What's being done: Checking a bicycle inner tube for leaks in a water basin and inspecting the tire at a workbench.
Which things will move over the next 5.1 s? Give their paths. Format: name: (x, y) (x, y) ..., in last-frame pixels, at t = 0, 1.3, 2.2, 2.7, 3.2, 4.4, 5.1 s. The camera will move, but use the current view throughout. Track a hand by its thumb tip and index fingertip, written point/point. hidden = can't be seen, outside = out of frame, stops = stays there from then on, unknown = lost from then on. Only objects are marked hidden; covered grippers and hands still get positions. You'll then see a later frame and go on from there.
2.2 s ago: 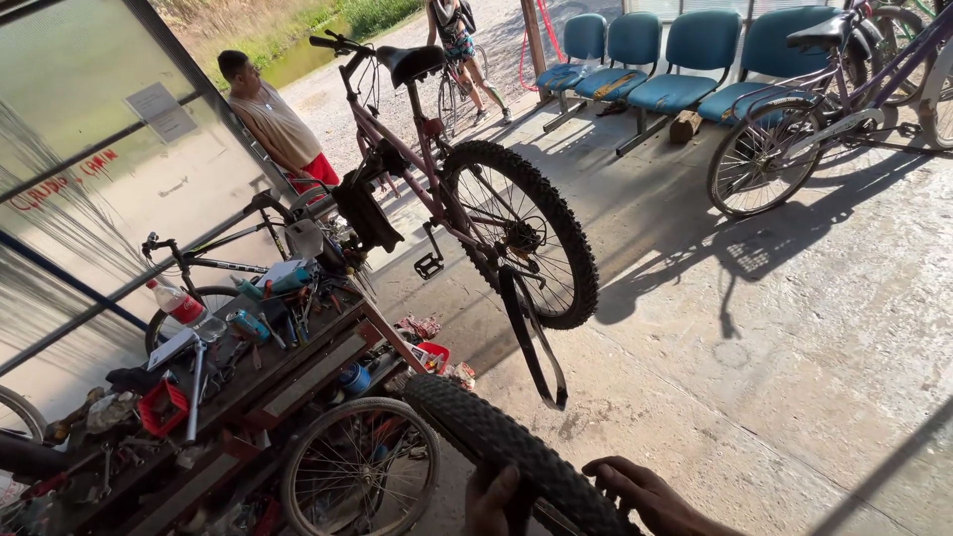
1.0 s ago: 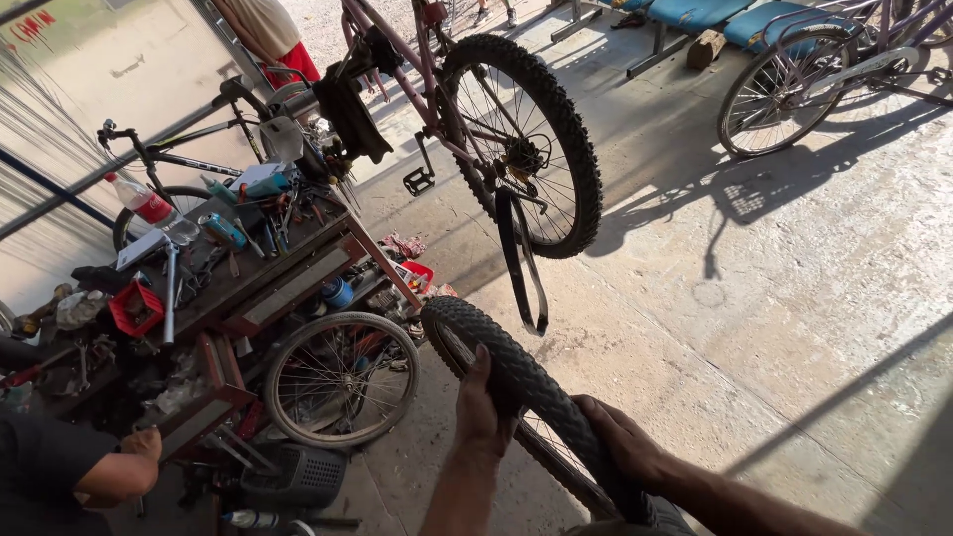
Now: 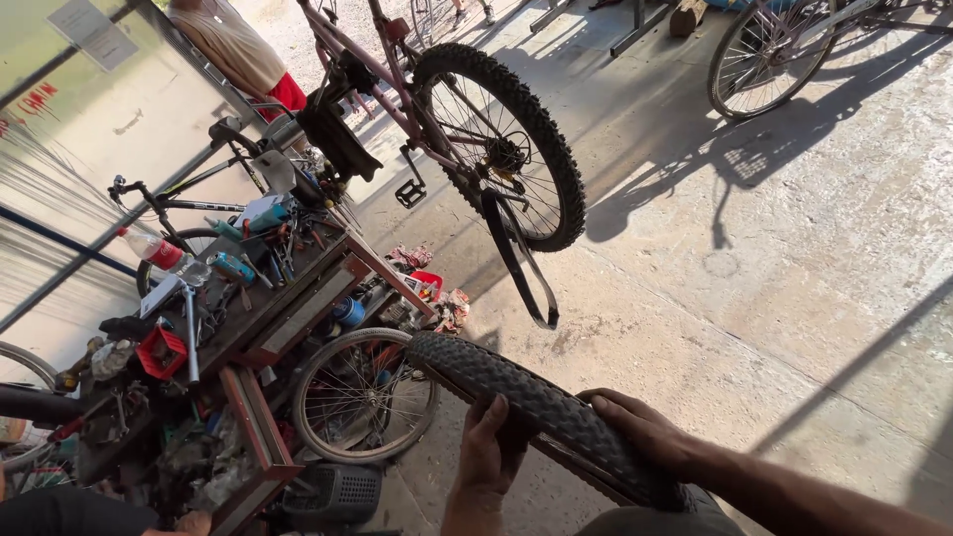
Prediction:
bicycle wheel with knobby black tire: (548, 424) (593, 348) (594, 332) (557, 345) (565, 360) (562, 338) (568, 323)
left hand: (497, 394)/(509, 377) (581, 338)/(608, 333) (540, 291)/(578, 289) (587, 335)/(607, 333) (533, 328)/(571, 319) (604, 355)/(605, 342) (600, 354)/(610, 352)
right hand: (595, 399)/(569, 406) (628, 326)/(621, 350) (636, 319)/(650, 360) (639, 319)/(624, 343) (623, 342)/(625, 377) (636, 339)/(616, 332) (602, 351)/(596, 320)

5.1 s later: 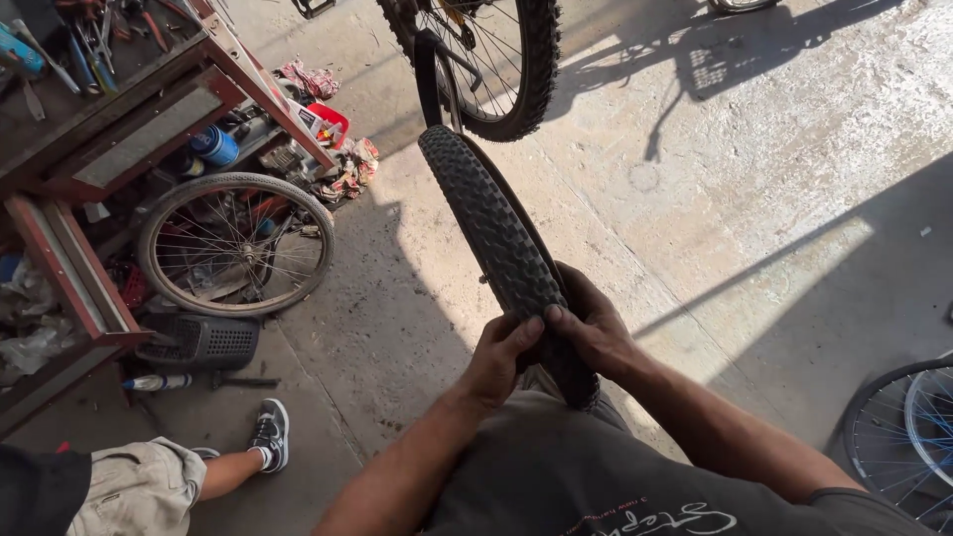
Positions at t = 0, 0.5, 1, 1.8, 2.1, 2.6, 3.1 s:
bicycle wheel with knobby black tire: (509, 265) (496, 271) (495, 278) (478, 265) (463, 268) (489, 265) (480, 267)
left hand: (540, 313)/(549, 307) (445, 195)/(489, 189) (540, 320)/(550, 297) (505, 296)/(529, 275) (471, 232)/(465, 202) (506, 278)/(531, 262) (479, 223)/(489, 204)
right hand: (543, 310)/(541, 263) (582, 296)/(545, 290) (569, 274)/(534, 270) (548, 273)/(506, 290) (583, 274)/(564, 313) (558, 256)/(524, 278) (588, 276)/(556, 308)

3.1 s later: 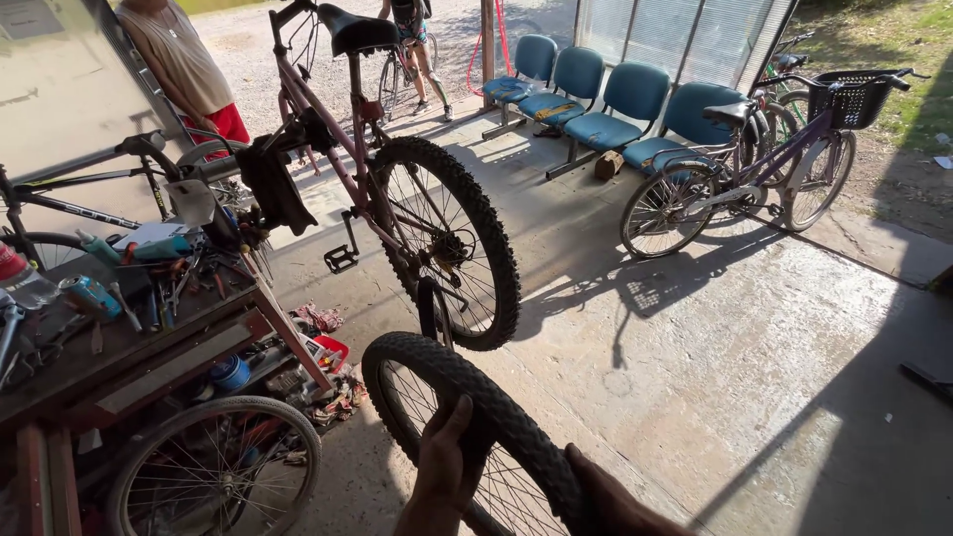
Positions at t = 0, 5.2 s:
bicycle wheel with knobby black tire: (474, 444) (664, 300)
right hand: (565, 445)/(544, 482) (687, 278)/(682, 297)

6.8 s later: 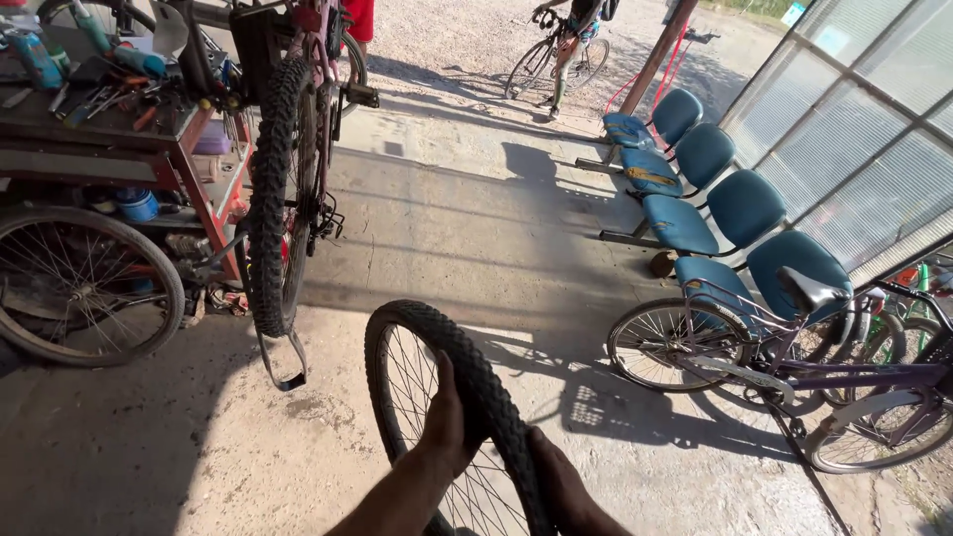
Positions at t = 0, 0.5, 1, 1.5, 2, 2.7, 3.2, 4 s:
bicycle wheel with knobby black tire: (454, 432) (456, 418) (462, 409) (460, 398) (489, 413) (495, 410) (509, 388) (621, 314)
left hand: (449, 351)/(496, 379) (518, 459)/(528, 440) (469, 361)/(495, 365) (506, 402)/(512, 390) (516, 435)/(532, 434) (507, 387)/(528, 395) (573, 457)/(563, 468) (473, 366)/(465, 350)
right hand: (537, 429)/(509, 447) (556, 432)/(530, 423) (537, 409)/(503, 438) (555, 440)/(535, 442) (551, 420)/(513, 432) (553, 423)/(516, 436) (539, 389)/(515, 387) (550, 361)/(550, 343)

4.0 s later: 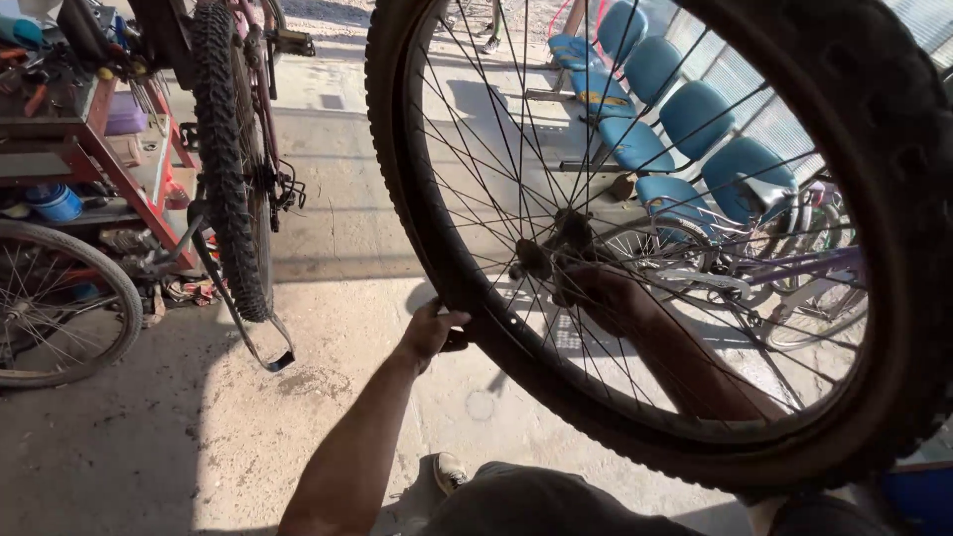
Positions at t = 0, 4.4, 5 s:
bicycle wheel with knobby black tire: (610, 238) outside outside
right hand: (551, 296)/(548, 278) (104, 199)/(150, 189) outside

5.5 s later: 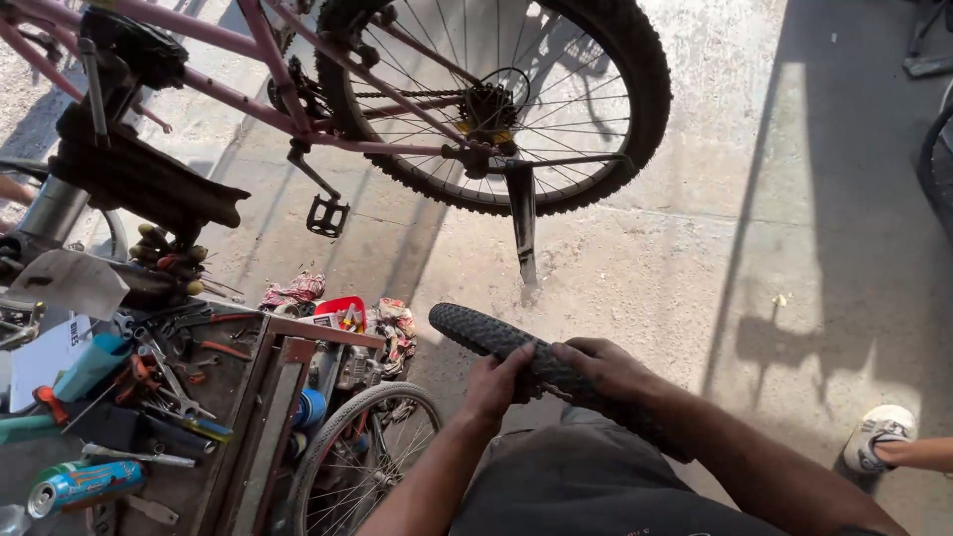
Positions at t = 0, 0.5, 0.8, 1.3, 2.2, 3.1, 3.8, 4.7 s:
bicycle wheel with knobby black tire: (551, 372) (606, 332) (618, 328) (552, 325) (450, 390) (429, 459) (428, 433) (447, 405)
left hand: (533, 344)/(535, 367) (578, 331)/(569, 346) (568, 286)/(530, 313) (542, 349)/(518, 354) (505, 479)/(479, 469) (455, 522)/(448, 532) (385, 456)/(346, 446) (454, 402)/(440, 413)
right hand: (540, 356)/(542, 362) (604, 351)/(605, 340) (613, 367)/(620, 349) (615, 374)/(598, 359) (405, 364)/(410, 372) (413, 373)/(400, 382) outside/(452, 519) (462, 453)/(442, 405)

